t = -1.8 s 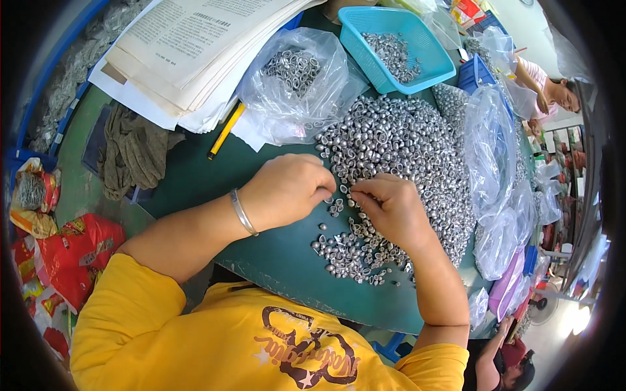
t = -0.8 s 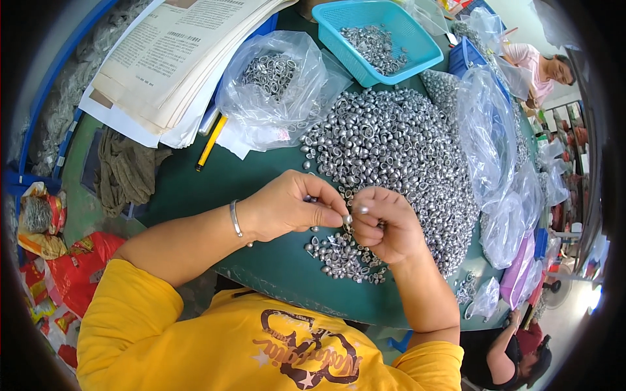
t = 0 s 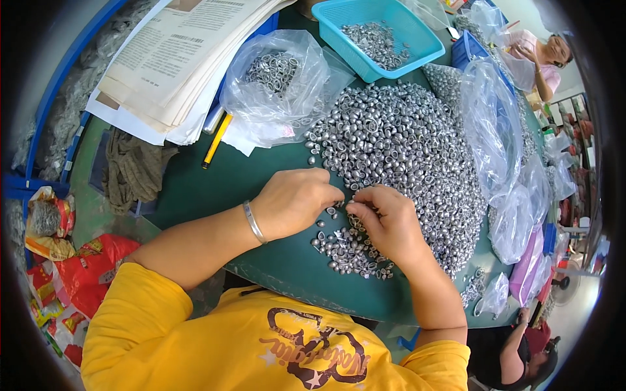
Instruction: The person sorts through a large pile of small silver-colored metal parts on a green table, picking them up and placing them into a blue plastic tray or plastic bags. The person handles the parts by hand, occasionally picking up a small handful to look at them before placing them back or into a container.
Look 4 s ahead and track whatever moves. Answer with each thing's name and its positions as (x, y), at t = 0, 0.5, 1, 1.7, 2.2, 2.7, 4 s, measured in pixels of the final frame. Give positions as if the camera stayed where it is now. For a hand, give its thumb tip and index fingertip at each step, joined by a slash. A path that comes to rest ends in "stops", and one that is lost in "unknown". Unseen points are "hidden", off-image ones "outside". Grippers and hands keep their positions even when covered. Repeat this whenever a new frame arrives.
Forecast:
handful of small silver metal caps: (373, 216) (375, 224) hidden hidden (347, 238) hidden (346, 205)
handful of small silver metal caps: (353, 215) (353, 215) (333, 162) hidden hidden (310, 155) (306, 174)
left hand: (331, 202)/(336, 198) (346, 217)/(351, 212) (324, 169)/(330, 161) (318, 181)/(315, 176) (312, 172)/(310, 163) (306, 154)/(303, 145) (325, 191)/(324, 185)
right hand: (353, 207)/(360, 201) (365, 225)/(377, 217) (379, 83)/(375, 91) (336, 215)/(340, 211) (347, 236)/(348, 229) (334, 227)/(331, 219) (345, 207)/(347, 196)

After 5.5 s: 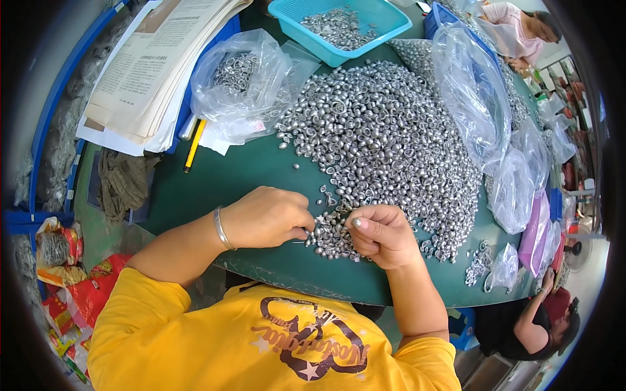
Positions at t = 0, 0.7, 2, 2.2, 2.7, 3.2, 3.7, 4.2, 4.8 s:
handful of small silver metal caps: (357, 223) hidden hidden hidden (378, 209) (403, 194) hidden hidden hidden
handful of small silver metal caps: hidden (288, 207) (254, 143) (261, 154) (279, 184) (301, 154) hidden hidden hidden
left hand: (302, 239)/(305, 230) (312, 195)/(323, 193) (283, 140)/(277, 137) (283, 152)/(278, 145) (298, 171)/(306, 166) (313, 127)/(321, 140) (420, 214)/(444, 190) (364, 173)/(369, 140) (319, 266)/(338, 255)
right hand: (360, 219)/(347, 221) (353, 204)/(354, 198) (352, 200)/(344, 190) (341, 199)/(341, 192) (369, 190)/(363, 186) (417, 166)/(402, 178) (397, 169)/(380, 164) (510, 92)/(501, 84) (368, 269)/(365, 248)

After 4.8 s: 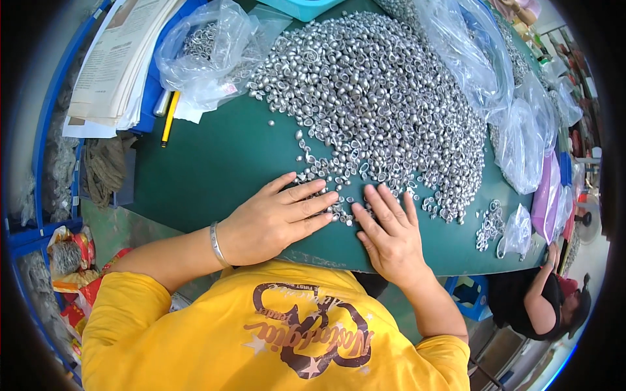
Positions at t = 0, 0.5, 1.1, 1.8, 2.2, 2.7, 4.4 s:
left hand: (306, 231)/(327, 217) (326, 213)/(336, 207) (362, 221)/(370, 205) (360, 208)/(372, 190) (347, 200)/(364, 204) (370, 177)/(371, 170) (376, 154)/(381, 158)
right hand: (364, 233)/(358, 209) (377, 212)/(379, 203) (380, 210)/(384, 205) (386, 210)/(390, 203) (369, 228)/(372, 222) (392, 180)/(397, 178) (417, 180)/(415, 178)

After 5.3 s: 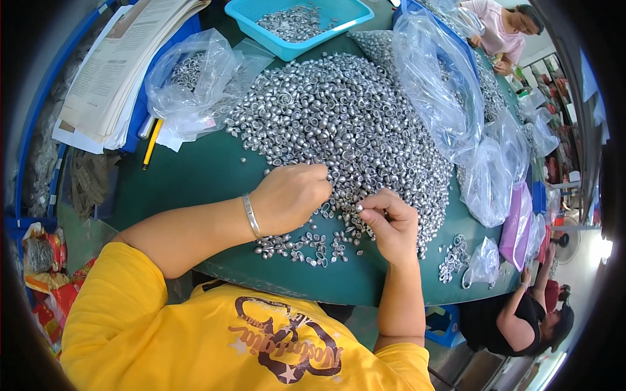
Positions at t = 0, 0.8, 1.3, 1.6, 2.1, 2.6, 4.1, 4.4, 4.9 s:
handful of small silver metal caps: hidden (340, 190) (333, 174) (326, 184) (316, 200) hidden (310, 192) (298, 195) (290, 190)
handful of small silver metal caps: (360, 208) (377, 204) (389, 202) hidden hidden hidden (391, 213) (376, 236) (366, 256)
left hand: (316, 199)/(311, 201) (336, 190)/(336, 187) (326, 166)/(334, 166) (342, 198)/(348, 200) (329, 187)/(341, 190) (330, 201)/(334, 195) (322, 201)/(331, 199) (304, 185)/(319, 186) (306, 176)/(314, 182)
right hand: (360, 212)/(361, 206) (348, 199)/(349, 191) (397, 201)/(389, 200) (352, 210)/(358, 207) (365, 206)/(367, 202) (358, 212)/(362, 207) (393, 214)/(393, 203) (377, 244)/(379, 237) (361, 258)/(363, 250)

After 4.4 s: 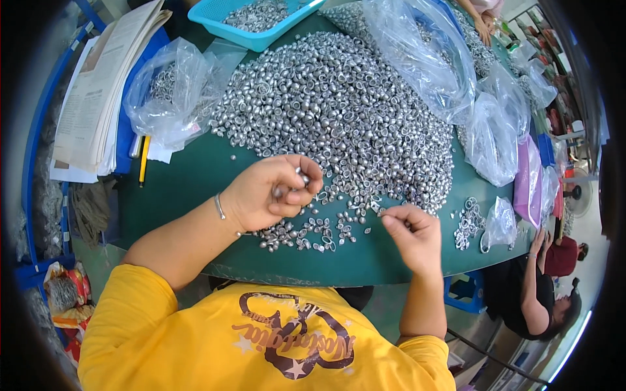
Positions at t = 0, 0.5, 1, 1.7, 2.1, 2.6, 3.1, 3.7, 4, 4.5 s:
handful of small silver metal caps: (291, 183) (283, 180) (281, 189) (278, 200) (278, 198) (276, 196) (266, 197) hidden hidden hidden
handful of small silver metal caps: (381, 212) (374, 235) hidden hidden hidden (329, 227) (330, 224) (330, 221) (344, 225) hidden
left hand: (296, 172)/(312, 170) (296, 163)/(305, 167) (259, 133)/(271, 143) (296, 209)/(293, 202) (294, 196)/(299, 200) (291, 191)/(293, 201) (289, 211)/(287, 207) (290, 229)/(294, 223) (290, 224)/(292, 219) (289, 240)/(288, 234)
right hand: (384, 220)/(386, 213) (369, 237)/(369, 228) (359, 212)/(360, 205) (315, 246)/(318, 237) (321, 244)/(323, 232) (328, 230)/(331, 218) (310, 233)/(310, 228) (333, 214)/(328, 214) (341, 213)/(334, 207) (305, 237)/(304, 230)

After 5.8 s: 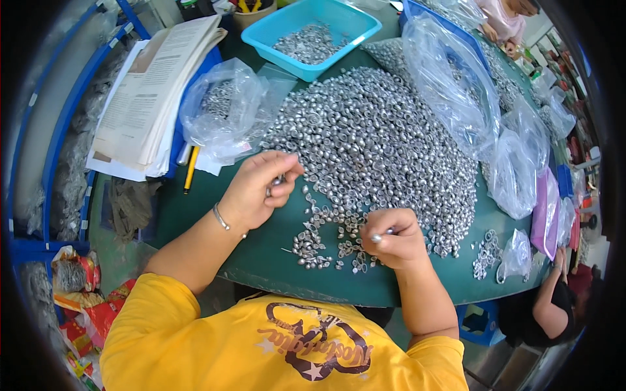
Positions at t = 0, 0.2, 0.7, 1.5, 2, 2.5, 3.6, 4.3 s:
handful of small silver metal caps: (277, 182) (274, 167) (294, 186) (299, 191) hidden hidden hidden (287, 191)
handful of small silver metal caps: (384, 234) (404, 229) (387, 219) (364, 205) hidden hidden (401, 194) (377, 203)
left hand: (291, 158)/(298, 169) (300, 173)/(298, 165) (306, 192)/(304, 182) (315, 198)/(315, 191) (308, 189)/(308, 180) (303, 198)/(305, 188) (291, 178)/(298, 174) (293, 179)/(298, 178)
right hand: (378, 245)/(374, 238) (414, 223)/(406, 220) (334, 195)/(345, 198) (339, 211)/(336, 199) (347, 195)/(349, 193) (341, 199)/(351, 201) (410, 176)/(403, 174) (354, 204)/(351, 199)

